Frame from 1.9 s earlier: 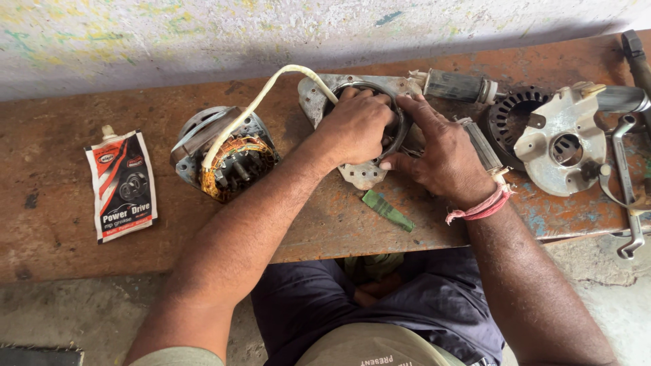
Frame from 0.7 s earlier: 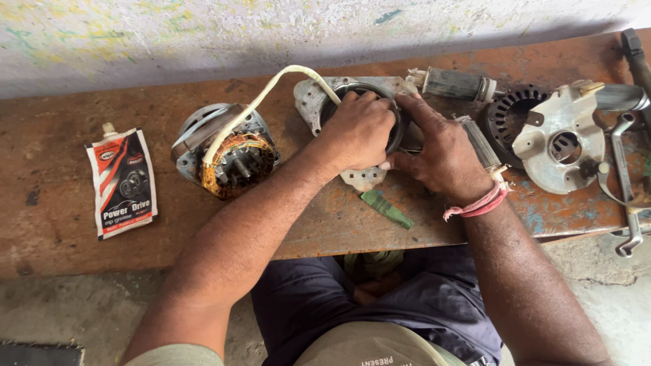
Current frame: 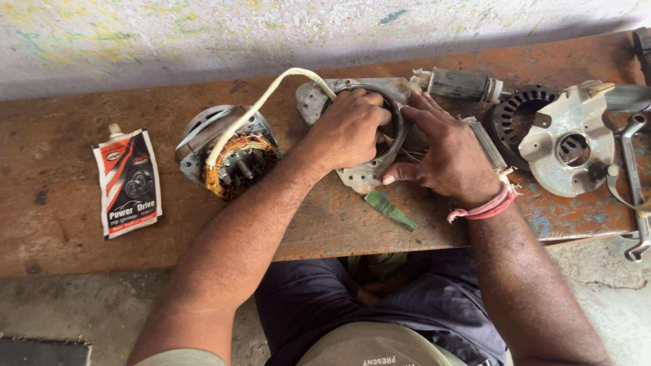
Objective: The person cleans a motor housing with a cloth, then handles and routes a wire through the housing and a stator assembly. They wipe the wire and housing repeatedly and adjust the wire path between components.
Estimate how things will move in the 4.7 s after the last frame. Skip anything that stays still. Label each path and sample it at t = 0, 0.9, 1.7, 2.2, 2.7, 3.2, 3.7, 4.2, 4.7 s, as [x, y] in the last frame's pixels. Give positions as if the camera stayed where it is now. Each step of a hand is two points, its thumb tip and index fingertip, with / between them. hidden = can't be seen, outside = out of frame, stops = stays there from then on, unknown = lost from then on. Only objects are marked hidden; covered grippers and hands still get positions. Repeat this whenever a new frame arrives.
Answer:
triangular metal motor housing: [360, 126] [356, 126] [359, 127] [354, 118] [352, 111] [355, 116] [351, 121] stops
stator assembly with copper windings: [230, 151] [230, 151] [230, 151] [230, 151] [230, 151] [230, 151] [230, 151] [243, 136] [241, 139]
cream sleeved wire: [302, 71] [309, 80] [306, 86] [320, 83] [327, 86] [338, 102] [343, 106] [340, 101] [340, 101]
left hand: [370, 141]/[382, 127] [374, 146]/[382, 132] [382, 112]/[387, 95] [388, 177]/[374, 133] [378, 155]/[364, 138] [377, 155]/[366, 139] [186, 135]/[149, 113] [190, 112]/[198, 103] [208, 96]/[230, 102]
right hand: [385, 184]/[405, 107] [384, 183]/[398, 106] [382, 167]/[397, 112] [404, 143]/[406, 131] [400, 139]/[408, 139] [423, 162]/[427, 150] [409, 163]/[421, 141] [377, 114]/[411, 72] [380, 113]/[412, 73]

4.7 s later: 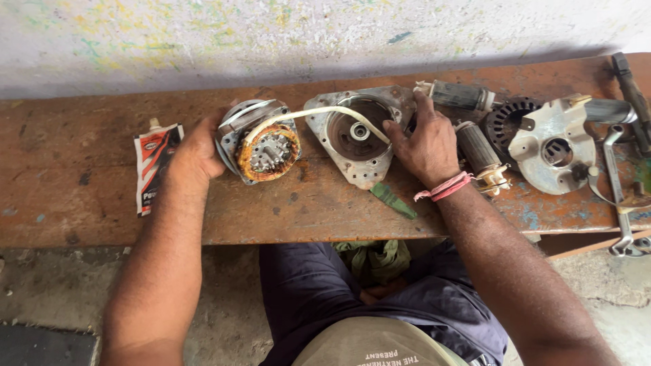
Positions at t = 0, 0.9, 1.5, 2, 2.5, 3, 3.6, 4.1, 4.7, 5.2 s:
triangular metal motor housing: [360, 130] [362, 130] [364, 129] [364, 129] [364, 129] [364, 129] [364, 129] [367, 130] [369, 125] [371, 122]
stator assembly with copper windings: [259, 141] [274, 155] [255, 145] [275, 105] [311, 84] [290, 90] [274, 83] [280, 85] [280, 127] [289, 130]
cream sleeved wire: [350, 111] [350, 111] [354, 109] [355, 92] [365, 75] [356, 81] [355, 96] stops
left hand: [231, 103]/[251, 111] [250, 117]/[261, 125] [210, 113]/[219, 121] [221, 75]/[234, 82] [257, 55]/[274, 66] [233, 65]/[251, 73] [215, 61]/[235, 68] [224, 62]/[241, 71] [233, 113]/[248, 110] [243, 113]/[256, 116]
right hand: [387, 124]/[417, 90] [389, 126]/[419, 91] [416, 124]/[419, 115] [400, 150]/[403, 140] [407, 153]/[400, 138] [411, 151]/[415, 138] [378, 174]/[390, 111] [391, 202]/[381, 124] [381, 194]/[391, 137] [426, 110]/[432, 99]

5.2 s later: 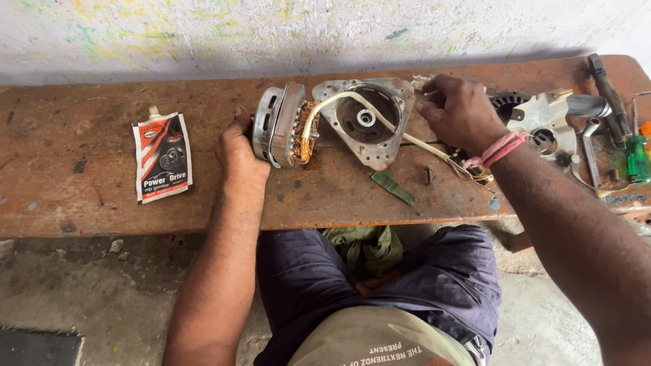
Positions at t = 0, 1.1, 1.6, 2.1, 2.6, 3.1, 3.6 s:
triangular metal motor housing: [366, 117] [384, 100] [385, 102] [388, 99] [382, 95] [372, 96] [366, 95]
stator assembly with copper windings: [285, 125] [269, 121] stops
cream sleeved wire: [358, 98] [358, 98] [358, 98] [358, 98] [388, 83] [388, 77] [377, 82]
left hand: [238, 108]/[251, 111] [234, 107]/[236, 102] [358, 149]/[346, 126] [388, 135]/[376, 125] [387, 133]/[378, 116] [374, 136]/[366, 131] [374, 136]/[363, 124]
right hand: [419, 106]/[424, 96] [403, 60]/[407, 52] [405, 69]/[402, 58] [400, 117]/[410, 111] [403, 89]/[405, 87] [407, 92]/[400, 88] [395, 102]/[397, 91]

